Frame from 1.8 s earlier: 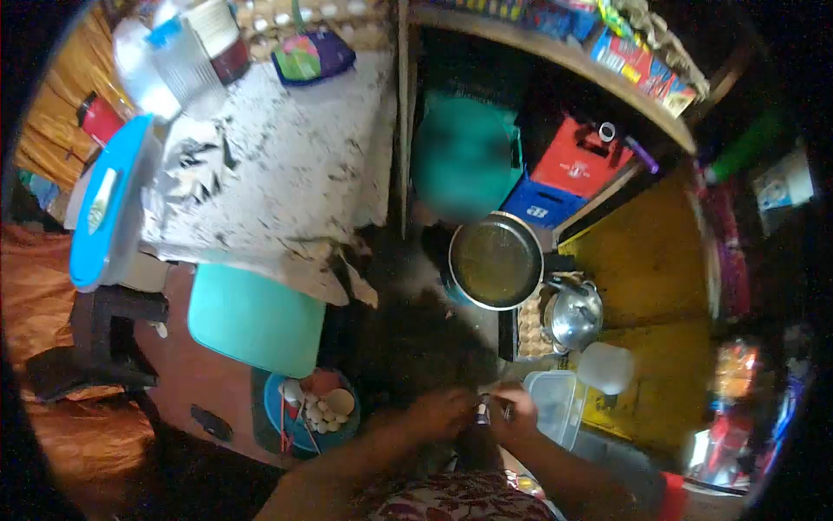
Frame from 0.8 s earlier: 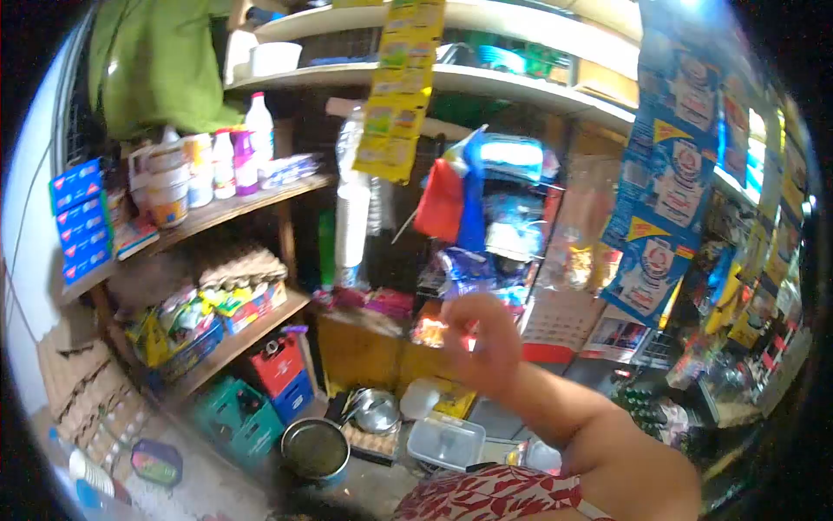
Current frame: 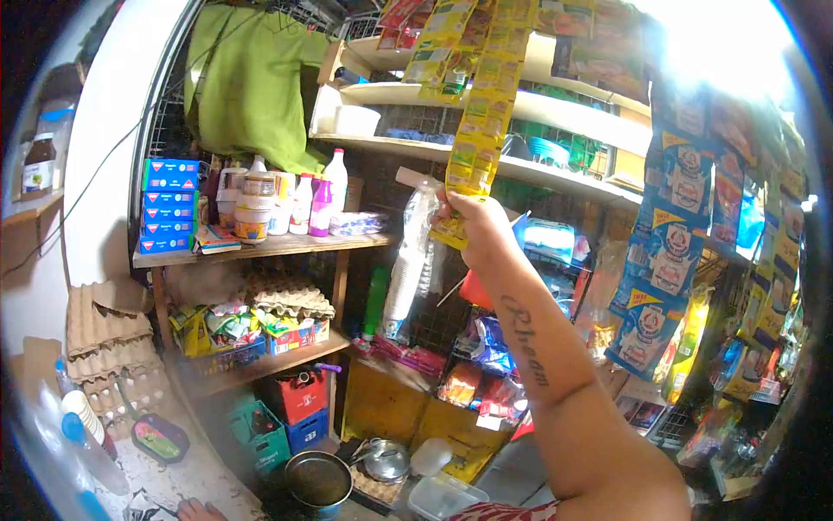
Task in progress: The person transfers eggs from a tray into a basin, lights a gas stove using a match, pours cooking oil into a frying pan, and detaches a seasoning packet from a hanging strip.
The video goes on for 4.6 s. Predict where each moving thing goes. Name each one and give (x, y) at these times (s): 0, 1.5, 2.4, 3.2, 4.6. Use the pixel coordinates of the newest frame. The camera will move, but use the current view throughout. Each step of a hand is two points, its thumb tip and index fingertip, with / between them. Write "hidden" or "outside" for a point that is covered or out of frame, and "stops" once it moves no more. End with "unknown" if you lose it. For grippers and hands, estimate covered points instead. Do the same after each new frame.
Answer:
yellow seasoning packet: (454, 232) (445, 232) (407, 361) (371, 490) outside
strip of yellow seasoning packets: (489, 104) (479, 59) (494, 149) hidden hidden
left hand: (208, 506)/(196, 505) (464, 192)/(471, 191) (447, 302)/(473, 280) (363, 494)/(358, 492) outside
right hand: (452, 194)/(443, 192) (468, 207)/(466, 211) (426, 330)/(414, 338) (365, 491)/(362, 486) outside

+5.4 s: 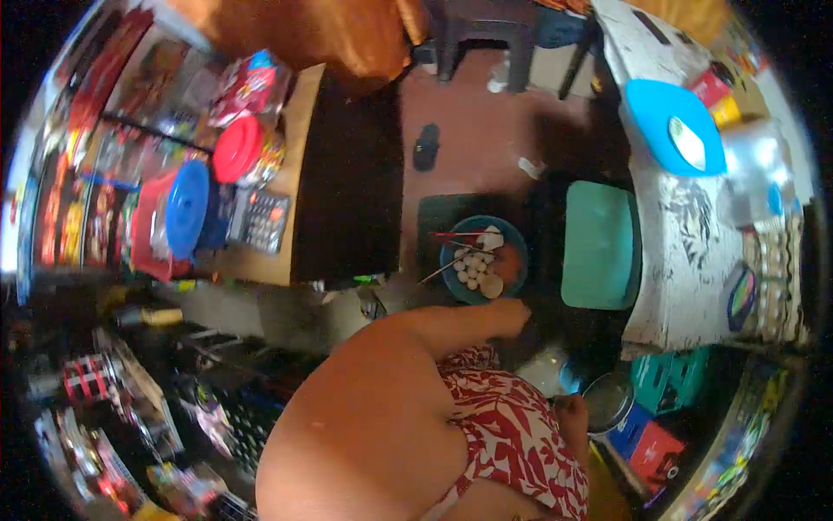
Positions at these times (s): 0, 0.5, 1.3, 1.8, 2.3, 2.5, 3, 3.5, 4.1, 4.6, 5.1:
yellow seasoning packet: hidden hidden hidden hidden hidden hidden (343, 342) (290, 324) (238, 303) (230, 308) (233, 309)
orange-handled knife: hidden hidden (216, 271) (216, 271) (216, 271) (216, 271) (221, 266) (220, 320) (256, 338) (243, 337) (245, 333)
left hand: (512, 332)/(517, 322) (404, 396)/(398, 393) (390, 435)/(382, 432) (320, 390)/(320, 388) (226, 301)/(224, 303) (210, 280)/(212, 284) (211, 278)/(213, 281) (219, 320)/(218, 322) (248, 343)/(258, 343) (238, 344)/(249, 350) (241, 345)/(249, 346)
right hand: (555, 408)/(563, 405) (571, 402)/(571, 395) (570, 358)/(566, 349) (542, 389)/(551, 386) (413, 359)/(421, 358) (354, 331)/(357, 325) (346, 336)/(341, 325) (316, 303)/(316, 301) (237, 305)/(242, 301) (229, 302)/(235, 302) (234, 302)/(232, 298)

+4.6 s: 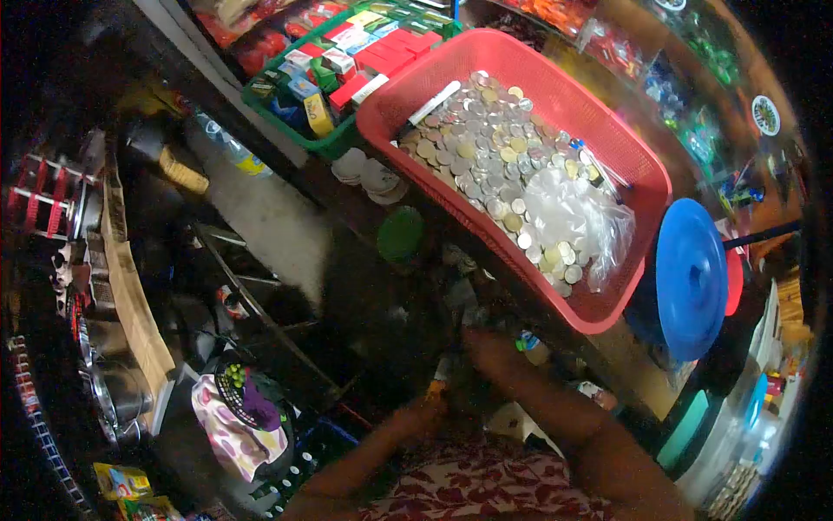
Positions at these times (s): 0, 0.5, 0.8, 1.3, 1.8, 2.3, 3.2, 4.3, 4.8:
yellow seasoning packet: (456, 344) (455, 345) (451, 344) (452, 335) (468, 333) (511, 370) (573, 421) (599, 488) outside
orange-handled knife: (436, 386) (437, 379) (440, 365) (442, 367) (389, 262) hidden hidden hidden hidden
left hand: (444, 406)/(443, 413) (440, 404)/(442, 405) (446, 379)/(444, 398) (452, 384)/(447, 384) (374, 292)/(361, 289) (366, 269)/(354, 267) (687, 320)/(706, 317) (605, 488)/(617, 480) (634, 512)/(639, 510)
right hand: (471, 340)/(468, 339) (469, 338)/(463, 327) (463, 340)/(453, 329) (460, 328)/(455, 317) (476, 323)/(481, 317) (515, 388)/(518, 382) (572, 426)/(578, 417) (598, 491)/(599, 488) outside

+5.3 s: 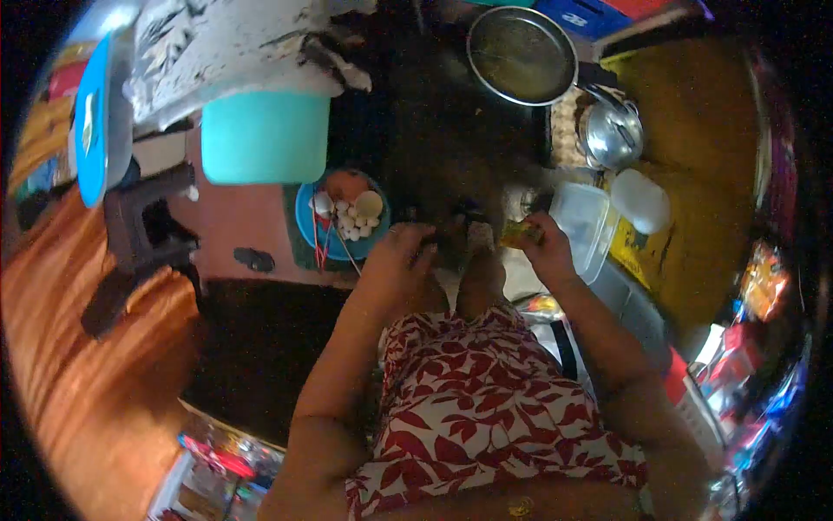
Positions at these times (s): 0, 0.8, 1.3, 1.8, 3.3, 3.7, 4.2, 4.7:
yellow seasoning packet: (517, 234) (480, 147) (481, 141) (491, 137) (424, 124) (419, 109) (420, 92) (329, 211)
left hand: (431, 253)/(426, 233) (467, 150)/(464, 147) (472, 141)/(470, 135) (349, 203)/(344, 189) (393, 206)/(381, 199) (376, 227)/(365, 220) (380, 261)/(371, 257) (357, 471)/(361, 472)
right hand: (518, 238)/(527, 222) (474, 153)/(475, 141) (482, 136)/(478, 127) (495, 136)/(493, 127) (423, 122)/(417, 115) (417, 106)/(411, 102) (421, 91)/(415, 83) (329, 213)/(313, 202)

